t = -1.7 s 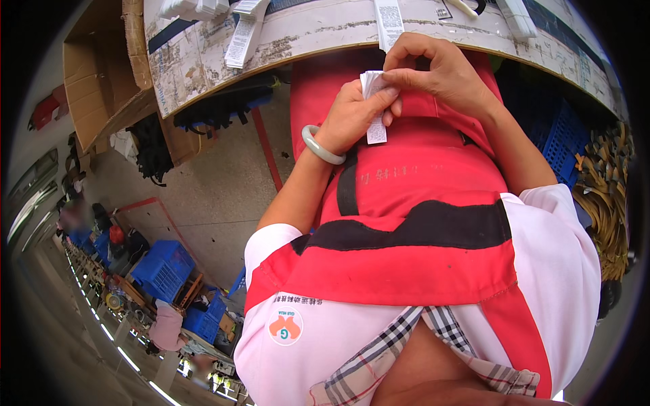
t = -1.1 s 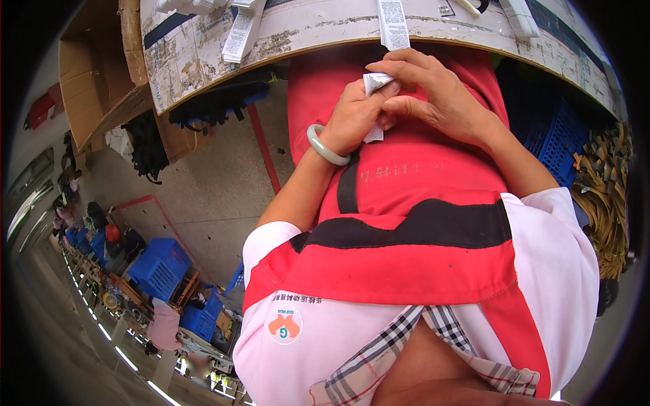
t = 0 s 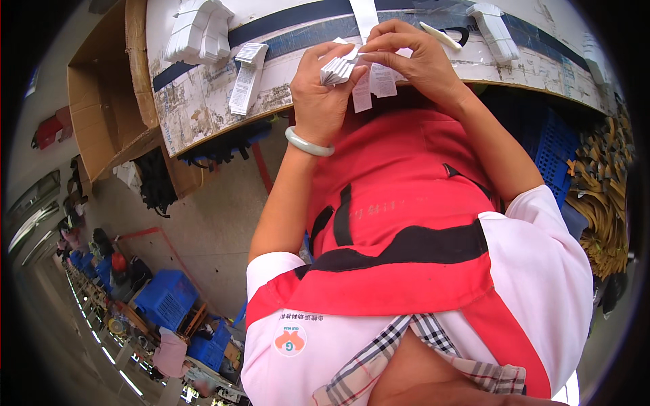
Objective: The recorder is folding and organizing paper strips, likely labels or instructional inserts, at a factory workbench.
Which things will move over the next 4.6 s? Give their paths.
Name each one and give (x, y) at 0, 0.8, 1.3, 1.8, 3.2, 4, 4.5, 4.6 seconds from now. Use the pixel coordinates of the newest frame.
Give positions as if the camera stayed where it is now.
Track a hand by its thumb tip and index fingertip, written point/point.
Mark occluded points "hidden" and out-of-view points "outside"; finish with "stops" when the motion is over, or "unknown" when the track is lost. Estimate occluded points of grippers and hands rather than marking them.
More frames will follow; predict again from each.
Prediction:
bundle of folded white labels: (338, 70) (333, 75) (333, 77) (342, 84) (340, 80) (335, 66) (332, 72) (332, 72)
white printed label strip: (362, 86) (364, 89) (383, 105) (349, 110) hidden hidden hidden hidden
white printed label strip: hidden hidden hidden (377, 53) (378, 57) (360, 77) (365, 82) (365, 83)
left hand: (359, 64)/(354, 50) (361, 71)/(358, 65) (358, 69)/(364, 74) (355, 70)/(368, 73) (357, 69)/(368, 73) (359, 66)/(354, 55) (358, 71)/(352, 61) (359, 70)/(355, 62)
right hand: (374, 54)/(367, 45) (380, 68)/(376, 63) (382, 85)/(381, 89) (381, 37)/(377, 30) (379, 39)/(383, 35) (372, 54)/(375, 54) (379, 63)/(372, 54) (378, 64)/(372, 56)

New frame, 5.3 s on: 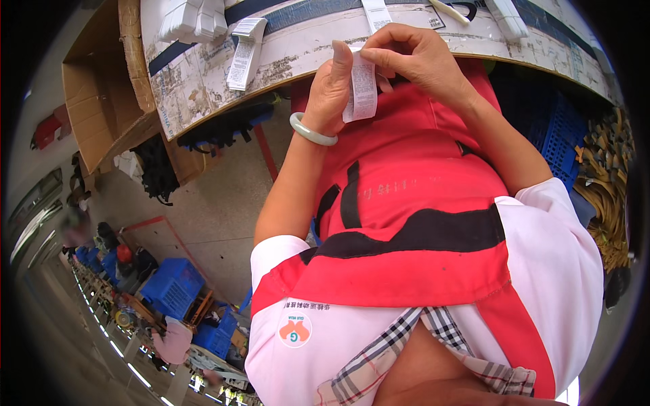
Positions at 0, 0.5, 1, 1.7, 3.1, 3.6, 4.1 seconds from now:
bundle of folded white labels: (350, 81) (361, 87) (368, 90) (351, 78) (335, 57) (342, 58) (332, 47)
white printed label strip: (364, 85) (372, 127) hidden hidden hidden hidden hidden
white printed label strip: hidden hidden hidden (384, 24) (371, 85) (350, 92) hidden
white printed label strip: hidden hidden hidden hidden hidden (380, 24) (362, 58)
left hand: (340, 44)/(383, 66) (375, 89)/(384, 90) (388, 93)/(389, 107) (369, 74)/(380, 82) (360, 51)/(365, 51) (358, 48)/(373, 52) (360, 46)/(355, 38)
right hand: (371, 57)/(367, 59) (368, 92)/(365, 70) (380, 85)/(381, 84) (440, 8)/outside (378, 52)/(377, 52) (380, 12)/(376, 3) (377, 37)/(369, 33)

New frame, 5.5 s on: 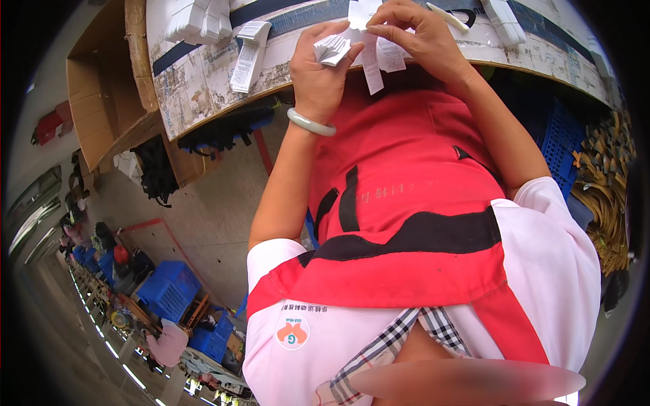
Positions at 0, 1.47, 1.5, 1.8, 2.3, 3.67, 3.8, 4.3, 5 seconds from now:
bundle of folded white labels: (331, 50) (355, 94) (356, 95) (361, 103) (362, 105) (366, 106) stops
white printed label strip: (369, 56) (370, 125) (372, 127) hidden hidden hidden hidden hidden hidden
left hand: (359, 44)/(350, 31) (374, 92)/(381, 93) (376, 95)/(383, 96) (379, 100)/(386, 101) (383, 104)/(385, 105) (387, 109)/(386, 114) (387, 110)/(387, 114) (386, 108)/(388, 118) (387, 108)/(388, 125)
right hand: (376, 27)/(378, 27) (369, 86)/(365, 72) (365, 91)/(362, 75) (368, 103)/(363, 82) (380, 105)/(368, 82) (384, 96)/(386, 90) (383, 99)/(385, 94) stops

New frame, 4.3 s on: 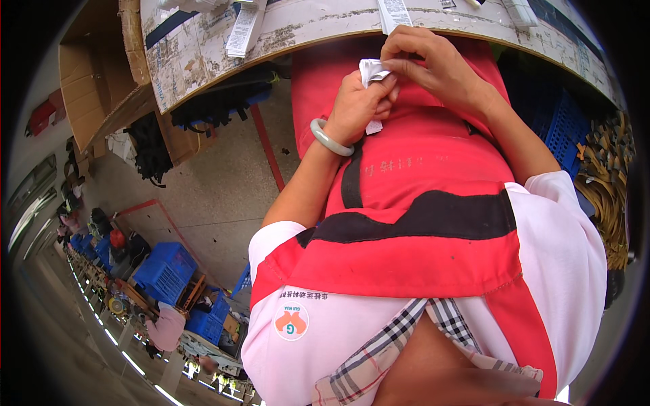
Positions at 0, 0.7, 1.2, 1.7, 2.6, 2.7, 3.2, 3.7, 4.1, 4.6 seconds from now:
bundle of folded white labels: (372, 73) (373, 74) (376, 77) (377, 74) (347, 46) (351, 45) (353, 30) (345, 18) (347, 24) (353, 29)
white thread snips with black loop: (473, 3) (473, 3) hidden hidden outside outside outside stops
white printed label strip: hidden hidden hidden hidden outside outside outside (381, 31) (382, 37) (362, 55)
left hand: (393, 76)/(394, 85) (394, 74)/(395, 93) (394, 72)/(400, 89) (395, 75)/(396, 93) (369, 40)/(383, 48) (370, 39)/(384, 47) (376, 29)/(384, 31) (371, 19)/(368, 8) (372, 22)/(368, 16) (370, 17)/(386, 26)
right hand: (391, 63)/(393, 58) (391, 68)/(390, 59) (392, 53)/(380, 45) (389, 74)/(379, 60) outside outside outside (389, 10)/(383, 2) (387, 14)/(384, 12) outside

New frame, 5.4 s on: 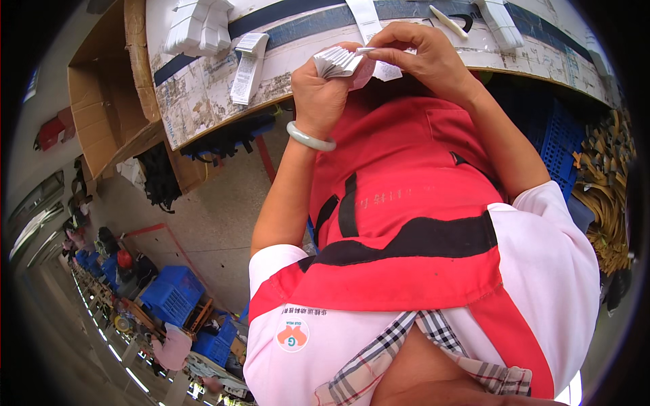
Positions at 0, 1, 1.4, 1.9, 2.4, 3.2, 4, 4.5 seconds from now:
bundle of folded white labels: (336, 63) (352, 104) (356, 117) (365, 121) (353, 94) (332, 68) (341, 74) (337, 56)
white printed label strip: (363, 69) (365, 126) hidden hidden hidden hidden hidden hidden
white printed label strip: hidden hidden (373, 52) (373, 52) (373, 32) (364, 75) (348, 108) hidden
white printed label strip: hidden hidden hidden hidden hidden hidden (376, 43) (378, 61)
left hand: (359, 64)/(357, 50) (366, 94)/(380, 102) (372, 109)/(380, 117) (387, 122)/(388, 135) (374, 92)/(381, 93) (360, 65)/(355, 54) (355, 65)/(372, 69) (356, 48)/(349, 35)
right hand: (376, 56)/(371, 47) (375, 87)/(365, 78) (372, 136)/(357, 99) (377, 107)/(377, 106) (372, 24)/(368, 17) (374, 59)/(370, 54) (372, 28)/(370, 23) (377, 32)/(380, 30)

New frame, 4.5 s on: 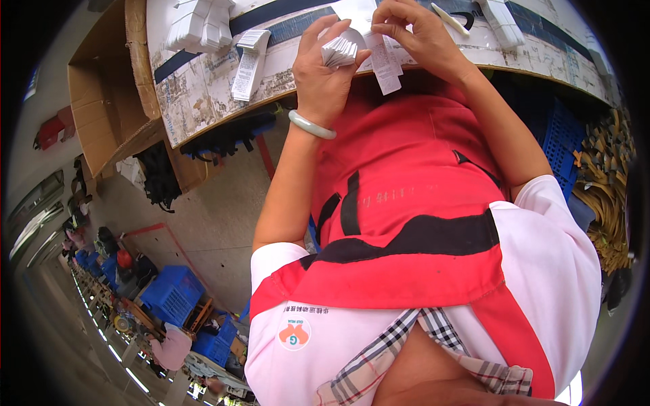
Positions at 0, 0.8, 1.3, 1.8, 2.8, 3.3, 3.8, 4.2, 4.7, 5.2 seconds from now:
bundle of folded white labels: (340, 51) (345, 57) (320, 44) (321, 52) (329, 80) (335, 82) (344, 97) (347, 101) (350, 105) (351, 106)
white printed label strip: (381, 56) (388, 55) (379, 40) (368, 16) (364, 87) (365, 96) (357, 124) (359, 136) (360, 140) hidden
left hand: (359, 43)/(352, 30) (358, 62)/(360, 51) (340, 37)/(332, 25) (339, 44)/(336, 30) (358, 76)/(352, 64) (358, 78)/(356, 71) (366, 92)/(377, 98) (367, 101)/(372, 105) (370, 105)/(375, 112) (368, 103)/(375, 112)
right hand: (380, 27)/(383, 25) (387, 24)/(390, 20) (392, 13)/(396, 10) outside (377, 63)/(371, 60) (373, 71)/(370, 66) (364, 88)/(365, 86) (368, 94)/(366, 91) (369, 96)/(369, 91) (366, 105)/(359, 83)

